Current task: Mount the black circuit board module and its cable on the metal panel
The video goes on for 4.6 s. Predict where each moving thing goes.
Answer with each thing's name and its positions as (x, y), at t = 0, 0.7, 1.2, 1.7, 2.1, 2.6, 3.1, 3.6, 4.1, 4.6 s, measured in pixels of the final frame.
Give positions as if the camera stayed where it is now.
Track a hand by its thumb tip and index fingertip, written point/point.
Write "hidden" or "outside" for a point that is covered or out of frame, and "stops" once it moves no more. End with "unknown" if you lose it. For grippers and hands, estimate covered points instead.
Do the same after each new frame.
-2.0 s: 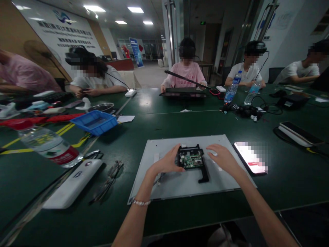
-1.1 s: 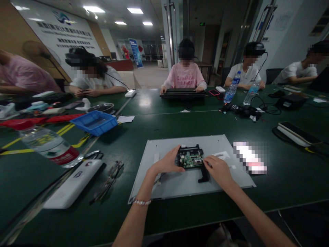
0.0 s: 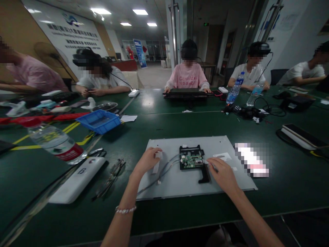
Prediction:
long white tape strip: (156, 166) (168, 167) (167, 165) (168, 166) (167, 167) (167, 166) (167, 169) (167, 168) (169, 172) hidden
small white tape piece: (205, 162) (205, 162) (206, 162) (206, 162) (206, 162) (205, 161) (205, 160) (210, 159) stops
left hand: (159, 158)/(163, 152) (168, 158)/(169, 157) (167, 165)/(170, 159) (167, 168)/(170, 160) (168, 168)/(170, 159) (170, 170)/(172, 160) (170, 160)/(172, 157) (169, 158)/(171, 156) (185, 149)/(186, 147) (186, 143)/(186, 145)
right hand: (212, 165)/(206, 161) (204, 168)/(197, 162) (171, 183)/(165, 176) (169, 190)/(166, 181) (169, 192)/(166, 184) (207, 161)/(204, 158) (211, 163)/(206, 162) (217, 161)/(211, 160) stops

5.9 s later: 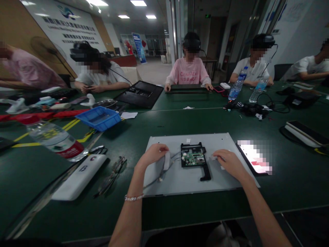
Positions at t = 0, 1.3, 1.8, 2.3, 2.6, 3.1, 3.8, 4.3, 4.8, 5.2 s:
left hand: (165, 152)/(169, 153) (184, 169)/(185, 141) (184, 169)/(184, 141) (184, 170)/(183, 143) (183, 170)/(183, 143) (183, 169)/(183, 143) (184, 170)/(183, 144) (184, 172)/(183, 145) stops
right hand: (219, 158)/(213, 157) (215, 160)/(211, 156) (215, 152)/(212, 150) (191, 143)/(189, 140) (189, 142)/(188, 143) (189, 143)/(188, 144) (189, 146)/(187, 147) stops

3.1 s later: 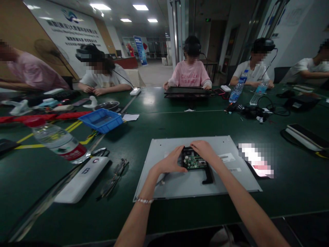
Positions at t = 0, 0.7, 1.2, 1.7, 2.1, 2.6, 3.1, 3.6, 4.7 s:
small white tape piece: hidden hidden hidden hidden hidden hidden (216, 161) (215, 161) (210, 164)
right hand: (192, 146)/(191, 147) (191, 148)/(189, 149) (192, 150)/(190, 150) (192, 149)/(189, 150) (192, 150)/(189, 150) (193, 149)/(189, 149) (221, 164)/(217, 158) (218, 162)/(215, 162) (215, 166)/(210, 163)

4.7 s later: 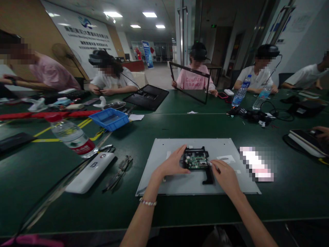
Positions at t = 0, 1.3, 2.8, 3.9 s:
long white tape strip: hidden (173, 168) (173, 166) (167, 163)
left hand: (189, 172)/(187, 145) (171, 158)/(173, 157) (173, 172)/(174, 159) (165, 172)/(169, 172)
right hand: (215, 166)/(210, 163) (216, 167)/(212, 162) (179, 193)/(174, 177) (222, 167)/(216, 163)

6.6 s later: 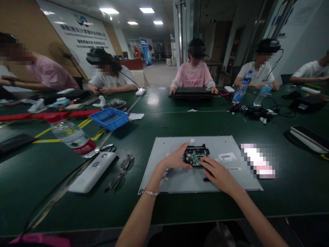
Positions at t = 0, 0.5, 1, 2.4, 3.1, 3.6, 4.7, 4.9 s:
small white tape piece: (192, 141) (192, 141) (192, 141) hidden (198, 145) stops
right hand: (206, 172)/(199, 163) (220, 164)/(220, 156) (218, 162)/(217, 158) (201, 147)/(198, 148) (201, 147)/(199, 147) (202, 147)/(198, 146) (201, 147)/(198, 147) (204, 145)/(201, 144)

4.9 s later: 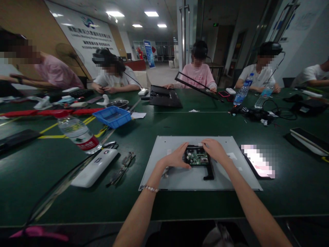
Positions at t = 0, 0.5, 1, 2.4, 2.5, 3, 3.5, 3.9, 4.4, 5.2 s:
long white tape strip: hidden hidden hidden (168, 158) (168, 158) (173, 158) (175, 162) stops
left hand: (189, 169)/(189, 142) (189, 169)/(189, 142) (189, 169)/(189, 142) (167, 152)/(170, 144) (167, 154)/(170, 148) (171, 150)/(173, 150) (170, 154)/(173, 148) (174, 166)/(178, 159) (175, 167)/(176, 156) (177, 168)/(177, 159)
right hand: (204, 144)/(201, 143) (219, 162)/(215, 158) (217, 161)/(214, 161) (216, 164)/(212, 160) (216, 164)/(212, 160) (213, 163)/(208, 158) (182, 175)/(175, 167) (178, 184)/(174, 173) (179, 184)/(174, 176) (215, 164)/(212, 160)

